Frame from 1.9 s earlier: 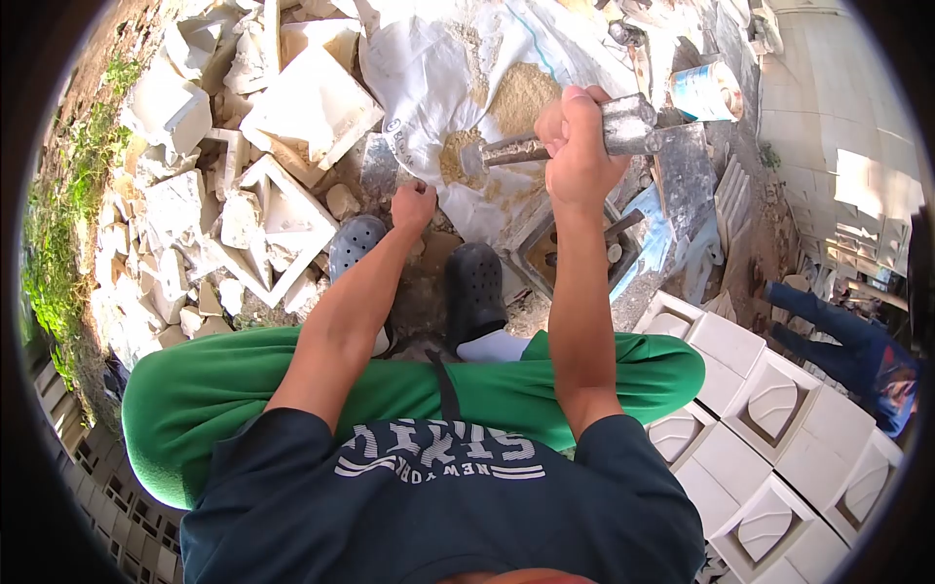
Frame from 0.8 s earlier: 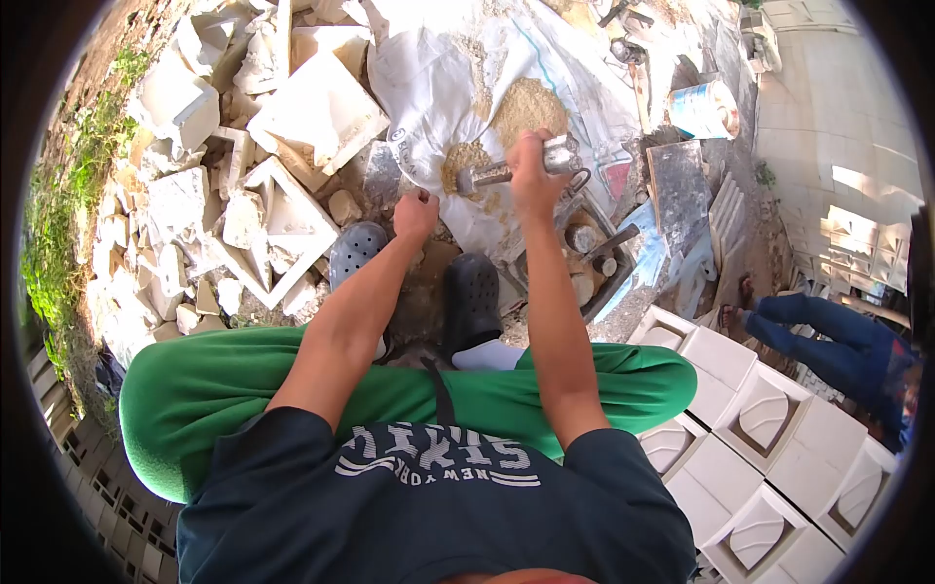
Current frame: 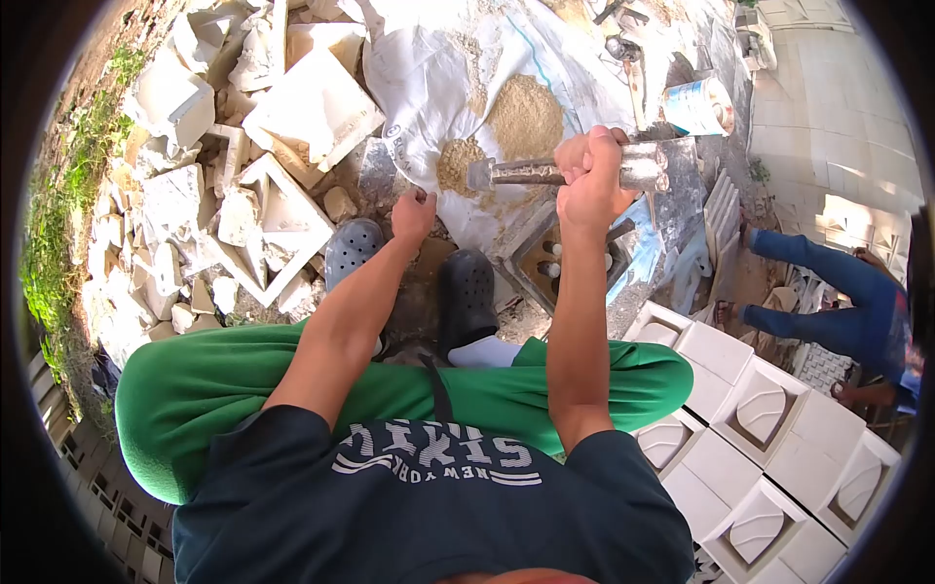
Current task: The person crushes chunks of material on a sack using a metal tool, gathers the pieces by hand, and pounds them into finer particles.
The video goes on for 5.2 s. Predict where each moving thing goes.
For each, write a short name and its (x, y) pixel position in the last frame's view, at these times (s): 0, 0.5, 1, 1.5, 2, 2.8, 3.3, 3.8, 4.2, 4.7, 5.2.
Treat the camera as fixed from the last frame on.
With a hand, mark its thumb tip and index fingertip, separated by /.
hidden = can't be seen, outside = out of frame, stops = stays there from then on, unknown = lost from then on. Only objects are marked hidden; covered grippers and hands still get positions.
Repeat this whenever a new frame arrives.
metal pounding tool: (567, 171) (544, 151) (535, 145) (538, 146) (538, 164) (555, 142) (573, 134) (557, 123) (534, 129) (519, 126) (557, 126)
right hand: (591, 132)/(593, 154) (553, 108)/(556, 118) (542, 104)/(542, 133) (551, 106)/(552, 125) (541, 129)/(544, 152) (580, 104)/(584, 125) (607, 98)/(617, 122) (564, 89)/(564, 106) (550, 95)/(555, 113) (522, 87)/(524, 104) (568, 84)/(576, 103)

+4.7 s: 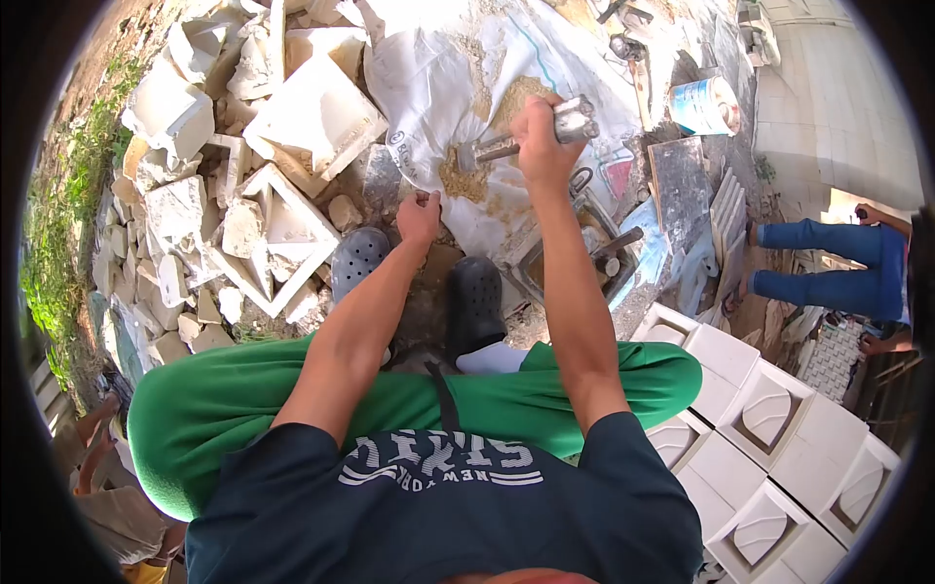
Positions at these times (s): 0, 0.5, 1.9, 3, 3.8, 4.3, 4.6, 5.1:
metal pounding tool: (527, 137) (567, 138) (493, 143) (504, 129) (510, 148) (512, 141) (503, 144) (505, 138)
left hand: (438, 191)/(430, 201) (431, 193)/(423, 202) (517, 123)/(505, 146) (523, 105)/(508, 126) (528, 124)/(513, 143) (532, 121)/(517, 140) (522, 124)/(505, 140) (523, 128)/(508, 141)
right hand: (530, 97)/(533, 114) (579, 94)/(587, 115) (541, 241)/(567, 222) unknown

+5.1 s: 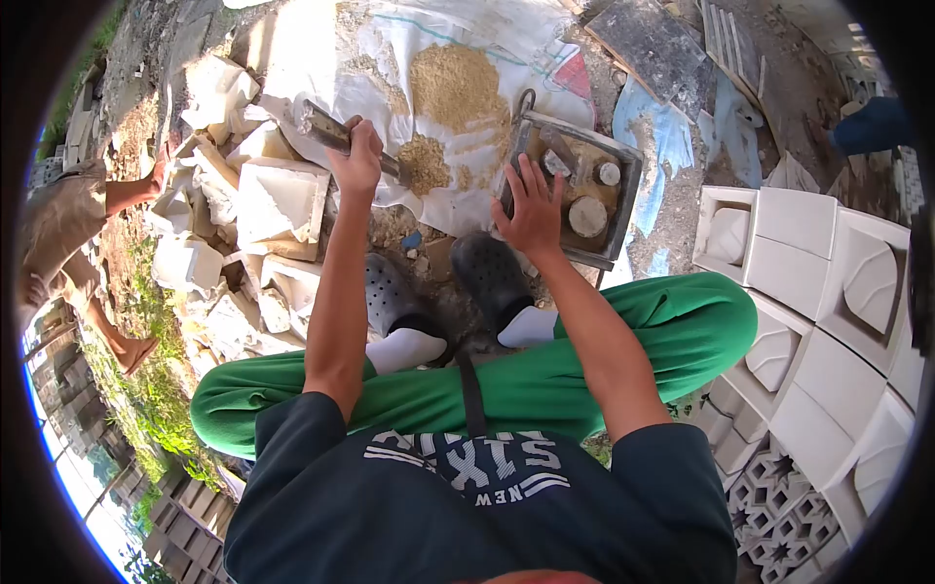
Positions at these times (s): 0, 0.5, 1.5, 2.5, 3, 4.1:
metal pounding tool: (355, 146) (333, 154) (319, 166) (361, 140) (372, 150) (362, 174)
left hand: (366, 125)/(359, 147) (337, 122)/(334, 147) (328, 136)/(332, 161) (377, 123)/(374, 141) (381, 117)/(378, 139) (364, 144)/(363, 168)

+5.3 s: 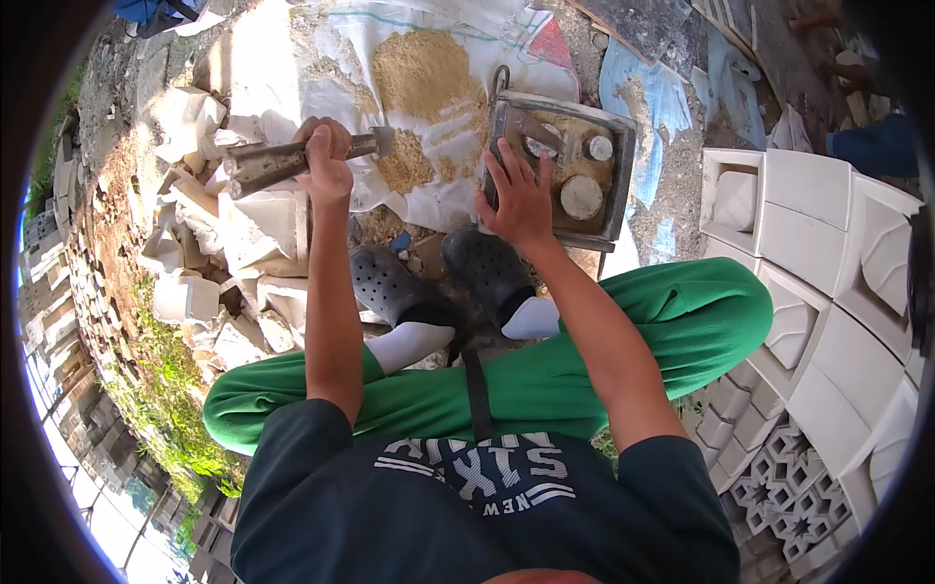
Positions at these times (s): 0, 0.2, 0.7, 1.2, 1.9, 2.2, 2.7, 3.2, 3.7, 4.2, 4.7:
metal pounding tool: (310, 156) (298, 155) (280, 177) (331, 155) (289, 162) (308, 151) (300, 175) (312, 172) (342, 167) (356, 153) (332, 150)
left hand: (323, 127)/(322, 151) (301, 125)/(300, 150) (293, 140)/(297, 164) (342, 125)/(340, 146) (300, 129)/(303, 154) (318, 122)/(315, 146) (318, 142)/(318, 166) (329, 135)/(330, 163) (366, 138)/(366, 160) (368, 134)/(364, 157) (343, 125)/(338, 147)

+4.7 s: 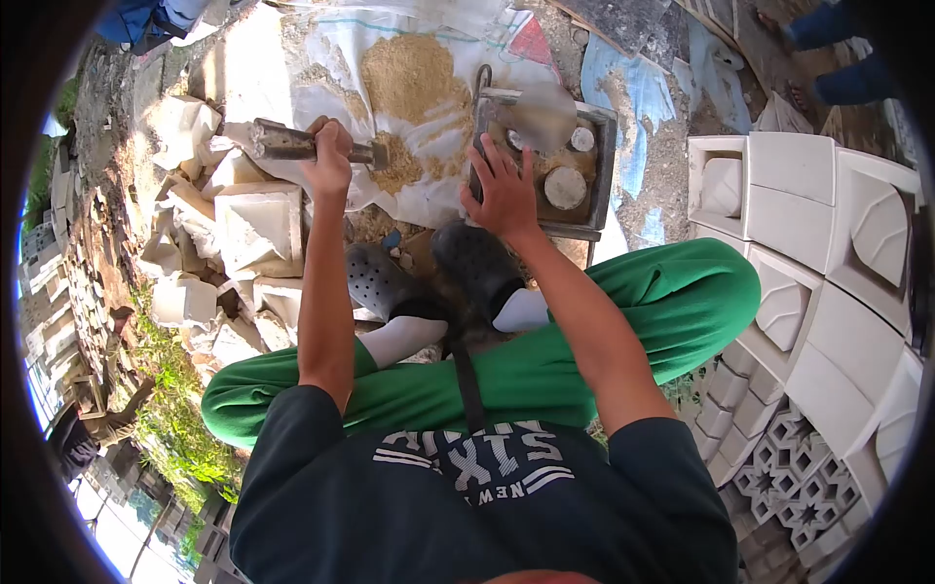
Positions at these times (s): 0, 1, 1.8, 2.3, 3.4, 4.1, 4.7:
metal pounding tool: (321, 147) (281, 177) (324, 186) (308, 167) (291, 153) (309, 170) (275, 164)
left hand: (331, 124)/(327, 145) (293, 146)/(293, 172) (341, 158)/(339, 182) (334, 134)/(332, 166) (301, 125)/(301, 150) (317, 138)/(319, 163) (296, 133)/(296, 160)

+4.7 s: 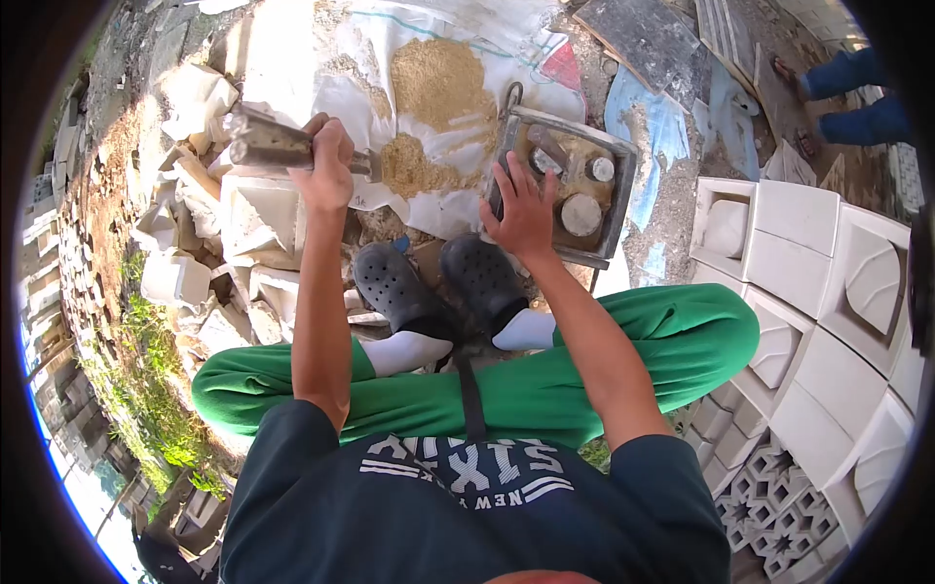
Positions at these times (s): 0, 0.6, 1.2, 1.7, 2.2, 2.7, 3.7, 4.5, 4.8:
metal pounding tool: (307, 150) (325, 162) (333, 170) (300, 162) (295, 168) (335, 160) (336, 137) (339, 153) (340, 159)
left hand: (333, 122)/(329, 150) (345, 133)/(342, 160) (349, 143)/(345, 169) (322, 131)/(324, 163) (315, 133)/(317, 163) (352, 133)/(349, 159) (348, 116)/(347, 141) (351, 128)/(350, 151) (358, 139)/(353, 160)

